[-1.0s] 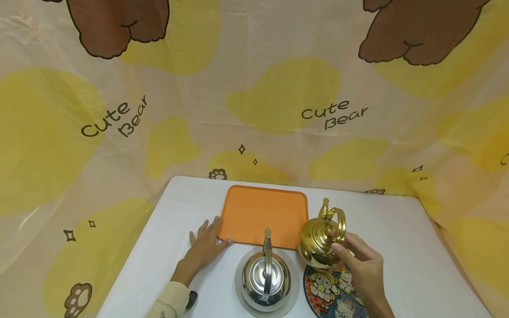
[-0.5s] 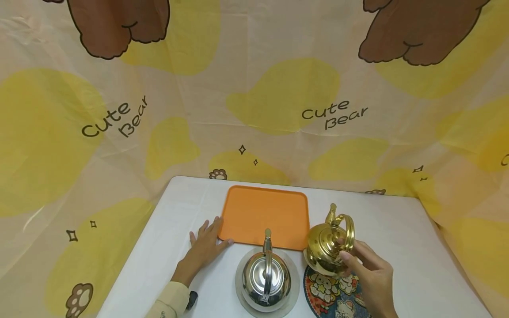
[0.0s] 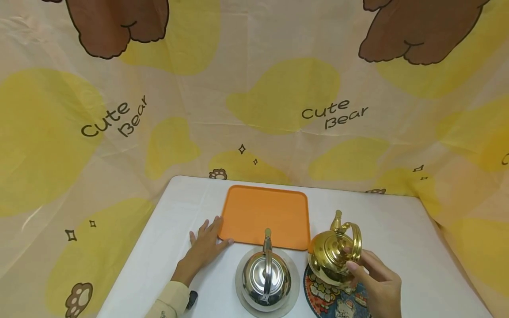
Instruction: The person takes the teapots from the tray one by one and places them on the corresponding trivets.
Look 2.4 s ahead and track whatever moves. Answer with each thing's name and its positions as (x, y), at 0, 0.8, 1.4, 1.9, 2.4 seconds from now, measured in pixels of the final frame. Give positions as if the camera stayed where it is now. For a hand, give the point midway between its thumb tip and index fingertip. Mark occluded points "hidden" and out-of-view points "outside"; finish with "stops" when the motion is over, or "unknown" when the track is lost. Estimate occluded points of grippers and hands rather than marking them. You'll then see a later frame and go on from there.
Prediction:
gold teapot: (333, 257) (339, 269) (342, 277) (343, 281) (342, 282)
right hand: (348, 256) (354, 271) (356, 278) (355, 282) (354, 285)

